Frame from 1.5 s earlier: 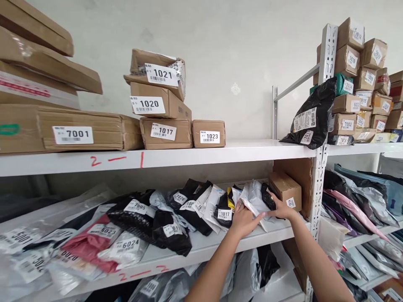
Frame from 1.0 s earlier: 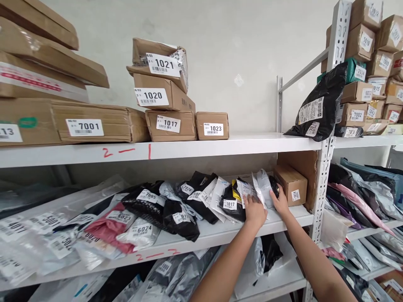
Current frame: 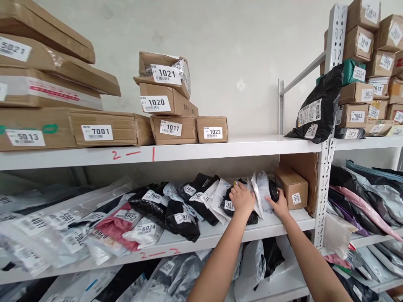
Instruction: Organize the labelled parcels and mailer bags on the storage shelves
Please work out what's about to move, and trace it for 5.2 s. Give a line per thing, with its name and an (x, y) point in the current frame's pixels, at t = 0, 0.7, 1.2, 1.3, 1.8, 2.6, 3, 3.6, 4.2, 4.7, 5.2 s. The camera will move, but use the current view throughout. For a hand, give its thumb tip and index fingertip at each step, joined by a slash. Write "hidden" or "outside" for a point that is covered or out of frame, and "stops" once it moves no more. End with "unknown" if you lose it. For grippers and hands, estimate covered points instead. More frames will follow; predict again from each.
small black mailer bag: (273, 190) (272, 190) (273, 190) (274, 191) (275, 194) (275, 195) (275, 205) stops
black and yellow mailer 1017: (237, 206) (243, 210) (240, 211) (240, 211) (239, 208) (239, 208) (235, 205) (218, 209) stops
black mailer with 10-series label: (204, 200) (204, 200) (204, 200) (204, 200) (204, 200) (204, 200) (204, 200) (209, 193) (208, 196) (214, 205) (214, 205)
black mailer 7029: (192, 188) (192, 188) (192, 188) (192, 188) (192, 188) (192, 188) (192, 188) (190, 189) (190, 192) (193, 190) (189, 196)
crumpled black mailer: (182, 220) (182, 220) (182, 220) (182, 220) (186, 223) (180, 222) (180, 221) (182, 227) (181, 224) (186, 227) (176, 227)
left hand: (249, 192)/(239, 183) (238, 182)/(242, 178) unknown
right hand: (266, 196)/(274, 189) (266, 197)/(272, 190) (272, 193)/(271, 188) (273, 193)/(273, 186) (272, 194)/(274, 189) (270, 196)/(276, 188) (228, 222)/(225, 212) (193, 204)/(195, 204) (193, 222)/(193, 225) (186, 237)/(191, 218) (188, 243)/(187, 229)

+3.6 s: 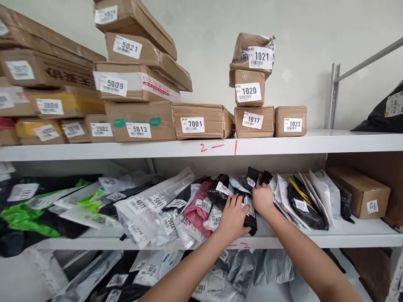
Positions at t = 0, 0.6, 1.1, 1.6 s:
black mailer with 10-series label: (266, 185) (268, 188) (276, 197) (276, 197)
left hand: (248, 229)/(247, 208) (246, 213)/(242, 200) (255, 187)/(258, 186) (252, 202)/(258, 193)
right hand: (255, 195)/(254, 195) (257, 212)/(257, 215) (249, 225)/(250, 208) (259, 232)/(255, 219)

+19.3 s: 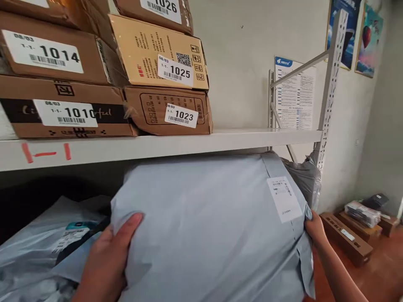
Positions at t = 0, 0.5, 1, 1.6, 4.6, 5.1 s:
large grey mailer bag: (211, 231) (182, 218) (240, 196) (246, 200) (214, 205) (214, 205)
pale grey mailer 7005: (47, 252) (47, 252) (47, 252) (47, 252) (59, 275) outside
left hand: (131, 208)/(139, 216) (211, 217)/(203, 234) (260, 198)/(263, 206) (249, 220)/(252, 214) (82, 273)/(91, 255) outside
right hand: (308, 227)/(304, 223) (250, 166)/(250, 166) (258, 188)/(254, 188) (265, 201)/(270, 197) unknown

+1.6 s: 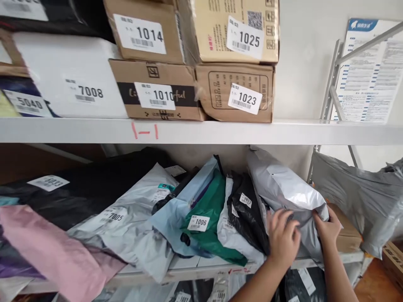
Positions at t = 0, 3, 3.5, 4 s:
large grey mailer bag: (290, 201) (257, 197) (257, 197) (267, 212)
pale grey mailer 7005: (132, 220) (158, 212) (148, 227) (148, 227)
pink mailer bag: (54, 252) (54, 252) (54, 263) (53, 258)
left hand: (292, 226)/(296, 220) (168, 217)/(173, 206) (85, 239)/(40, 261) (111, 244)/(81, 257)

